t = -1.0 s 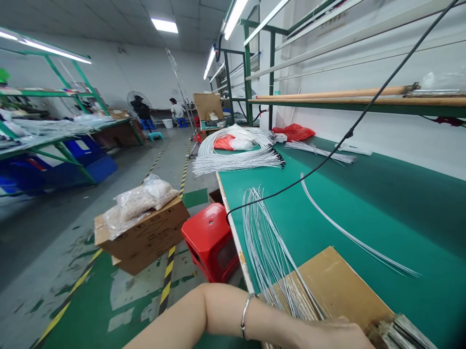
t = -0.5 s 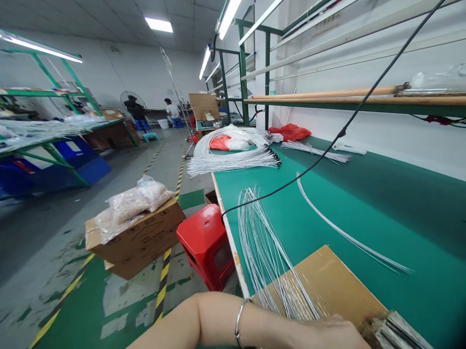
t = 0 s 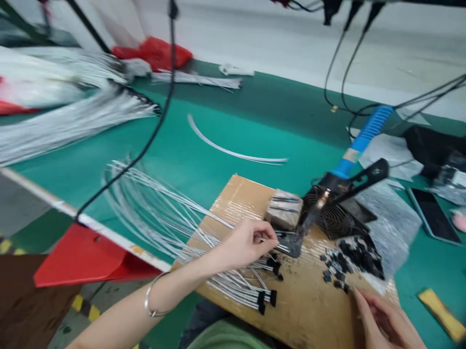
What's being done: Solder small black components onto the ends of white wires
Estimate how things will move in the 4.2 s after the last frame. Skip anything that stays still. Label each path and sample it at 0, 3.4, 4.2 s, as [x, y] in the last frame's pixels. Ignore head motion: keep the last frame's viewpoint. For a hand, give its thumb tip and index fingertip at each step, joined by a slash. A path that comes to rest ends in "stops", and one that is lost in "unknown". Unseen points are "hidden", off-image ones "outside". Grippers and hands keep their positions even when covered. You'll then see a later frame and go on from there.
right hand: [360, 291]/[365, 295] [328, 293]/[315, 286] [295, 283]/[292, 268]

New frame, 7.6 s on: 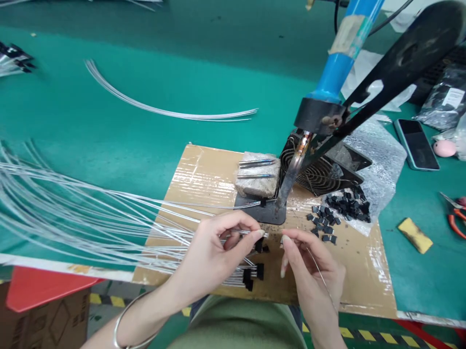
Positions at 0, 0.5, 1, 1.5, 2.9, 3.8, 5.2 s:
pair of white wires: [124, 196] [126, 195] [131, 197] [130, 198] [131, 195] [129, 206] [128, 204]
small black component: [282, 241] [277, 237] [270, 238] [270, 239] [275, 219] [276, 211] [277, 214]
thin solder wire: [320, 274] [319, 273] [318, 274] [317, 274] [313, 268] [315, 260] [314, 261]
left hand: [260, 229]/[261, 240] [257, 229]/[259, 238] [264, 234]/[264, 244] [264, 233]/[265, 245] [263, 217]/[265, 227] [265, 210]/[268, 219] [265, 213]/[267, 222]
right hand: [285, 236]/[281, 236] [278, 235]/[274, 232] [276, 232]/[272, 230] [275, 235]/[272, 230] [287, 234]/[289, 247] [290, 228]/[294, 241] [288, 228]/[290, 241]

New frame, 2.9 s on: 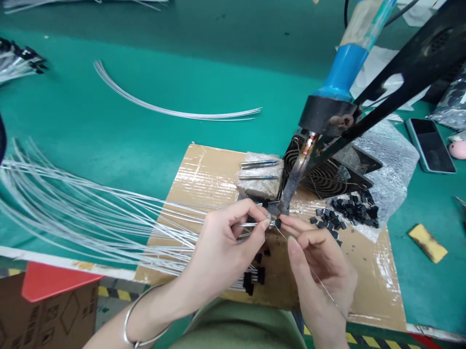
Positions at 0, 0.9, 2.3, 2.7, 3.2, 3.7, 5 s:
pair of white wires: [131, 196] [128, 207] [127, 206] [125, 206] [124, 206] [121, 205] [121, 199]
thin solder wire: [317, 276] [319, 269] [318, 270] [318, 271] [317, 271] [317, 272] [312, 267]
right hand: [290, 239]/[292, 253] [293, 233]/[296, 247] [291, 233]/[293, 247] [289, 233]/[292, 244] [288, 234]/[291, 245] [289, 234]/[291, 242] [287, 232]/[288, 243]

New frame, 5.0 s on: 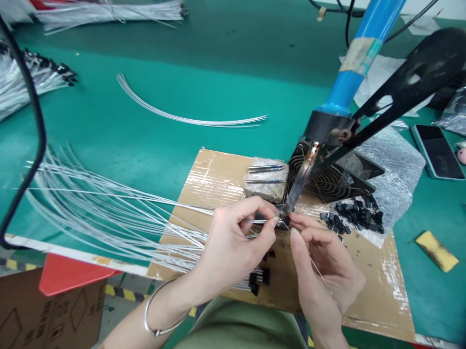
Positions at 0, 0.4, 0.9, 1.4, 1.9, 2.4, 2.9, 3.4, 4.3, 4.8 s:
pair of white wires: [146, 198] [144, 197] [143, 198] [140, 198] [141, 198] [141, 198] [142, 197] [141, 198] [141, 202] [139, 207]
small black component: [285, 222] [285, 222] [285, 222] [284, 222] [284, 223] [284, 224] [284, 223] [284, 224] [278, 228] [275, 242]
thin solder wire: [316, 268] [315, 268] [313, 269] [309, 267] [308, 266] [306, 266] [306, 264] [305, 265] [329, 284] [329, 284]
left hand: [271, 220]/[275, 228] [271, 221]/[275, 230] [271, 220]/[275, 229] [271, 220]/[276, 230] [270, 220]/[274, 231] [271, 220]/[275, 230] [271, 220]/[276, 231] [270, 220]/[276, 231] [266, 226]/[266, 234] [263, 237]/[261, 246]
right hand: [292, 234]/[293, 244] [293, 232]/[292, 241] [291, 235]/[291, 242] [289, 235]/[290, 240] [290, 234]/[290, 240] [287, 236]/[289, 238] [288, 235]/[289, 237] [287, 235]/[289, 236] [352, 238]/[359, 248] unknown

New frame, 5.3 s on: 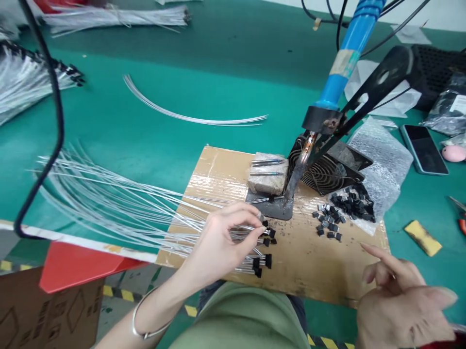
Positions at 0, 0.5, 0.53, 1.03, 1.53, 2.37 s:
bundle of white wires with black ends: [138, 218] [126, 228] [128, 229] [109, 228] [116, 223] [136, 210]
left hand: [260, 226]/[262, 232] [226, 271]/[224, 199] [227, 267]/[226, 200] [236, 227]/[237, 226] [249, 228]/[250, 231] [248, 242]/[251, 219]

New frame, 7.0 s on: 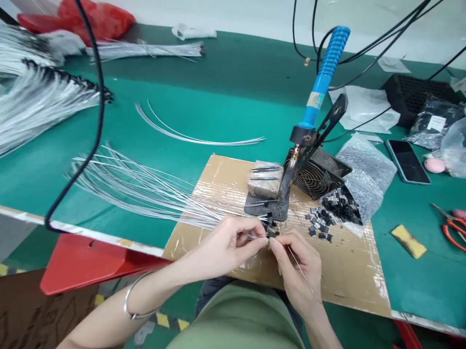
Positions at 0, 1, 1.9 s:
thin solder wire: [301, 269] [306, 262] [305, 256]
pair of white wires: [167, 191] [178, 190] [178, 191]
left hand: [270, 241]/[259, 251] [269, 230]/[264, 240] [270, 231]/[267, 241]
right hand: [272, 240]/[269, 255] [277, 233]/[270, 239] [280, 234]/[273, 234]

